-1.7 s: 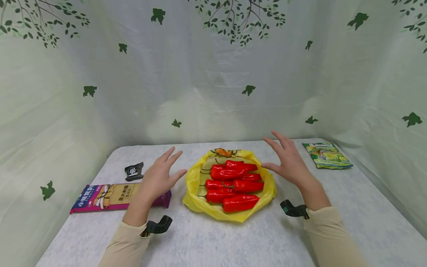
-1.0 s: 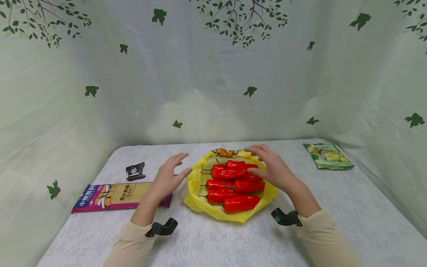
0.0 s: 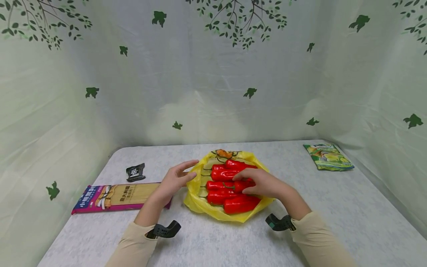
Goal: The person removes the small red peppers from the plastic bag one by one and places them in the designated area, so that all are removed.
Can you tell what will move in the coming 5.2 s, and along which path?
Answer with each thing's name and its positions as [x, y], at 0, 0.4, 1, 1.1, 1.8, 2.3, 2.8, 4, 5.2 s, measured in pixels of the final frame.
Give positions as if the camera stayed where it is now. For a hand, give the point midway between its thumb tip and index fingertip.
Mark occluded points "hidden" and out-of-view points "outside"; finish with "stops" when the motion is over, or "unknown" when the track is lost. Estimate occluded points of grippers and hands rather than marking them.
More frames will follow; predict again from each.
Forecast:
red pepper: [244, 186] [244, 186] [243, 184] [241, 182] [241, 172] [247, 161] [256, 155] [276, 149] [279, 159]
right hand: [232, 187] [233, 187] [230, 186] [229, 184] [229, 170] [238, 159] [249, 152] [269, 145] [272, 157]

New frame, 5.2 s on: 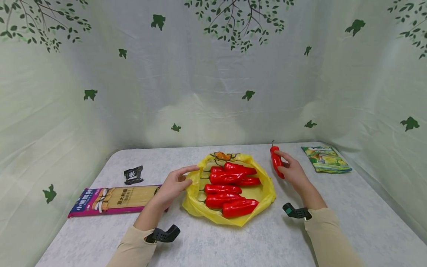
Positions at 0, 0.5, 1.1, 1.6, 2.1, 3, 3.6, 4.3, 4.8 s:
red pepper: [278, 162] [279, 167] [278, 167] [274, 166] [267, 167] stops
right hand: [270, 159] [272, 163] [269, 164] [266, 165] [266, 156] [237, 170] [230, 191] [231, 202] [232, 206]

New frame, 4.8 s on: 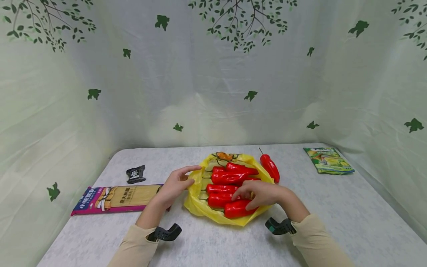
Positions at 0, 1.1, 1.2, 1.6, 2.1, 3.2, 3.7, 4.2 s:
red pepper: [240, 209] [239, 207] [239, 206] [239, 192] [246, 163] [280, 153] [282, 158] [284, 164]
right hand: [233, 206] [234, 205] [234, 204] [233, 191] [242, 163] [275, 150] [276, 157] [277, 162]

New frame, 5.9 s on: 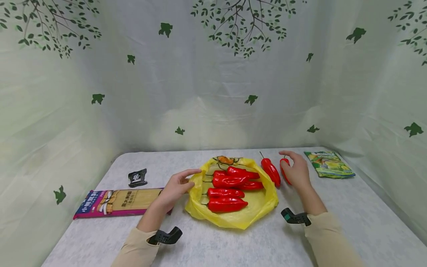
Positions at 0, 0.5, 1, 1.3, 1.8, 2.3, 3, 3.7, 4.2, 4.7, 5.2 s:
red pepper: [230, 182] [230, 182] [230, 182] [230, 182] [230, 182] [228, 182] [229, 182] [231, 178] [238, 167] [251, 156] [265, 153]
right hand: [275, 157] [253, 151] [232, 157] [224, 164] [222, 173] [220, 178] [221, 182] [224, 178] [231, 167] [246, 157] [259, 152]

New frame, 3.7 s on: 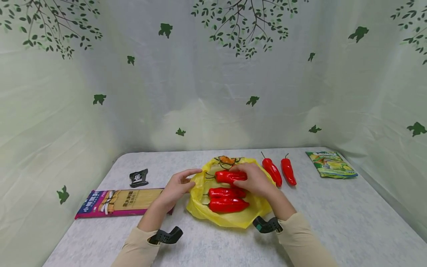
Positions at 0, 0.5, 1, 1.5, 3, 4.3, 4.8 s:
red pepper: [232, 177] [238, 166] [252, 156] [266, 153] [294, 155] [296, 168] [296, 170]
right hand: [225, 178] [231, 166] [246, 156] [260, 152] [292, 152] [295, 166] [298, 163]

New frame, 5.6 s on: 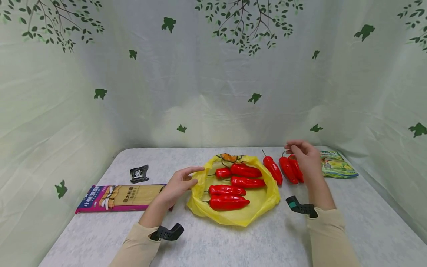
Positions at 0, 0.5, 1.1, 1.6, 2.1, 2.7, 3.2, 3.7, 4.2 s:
red pepper: [228, 202] [228, 202] [228, 202] [228, 202] [229, 204] [231, 205] [232, 207] [235, 204] [238, 199]
right hand: [283, 143] [249, 158] [230, 181] [221, 193] [219, 198] [220, 202] [220, 204] [223, 201] [226, 195]

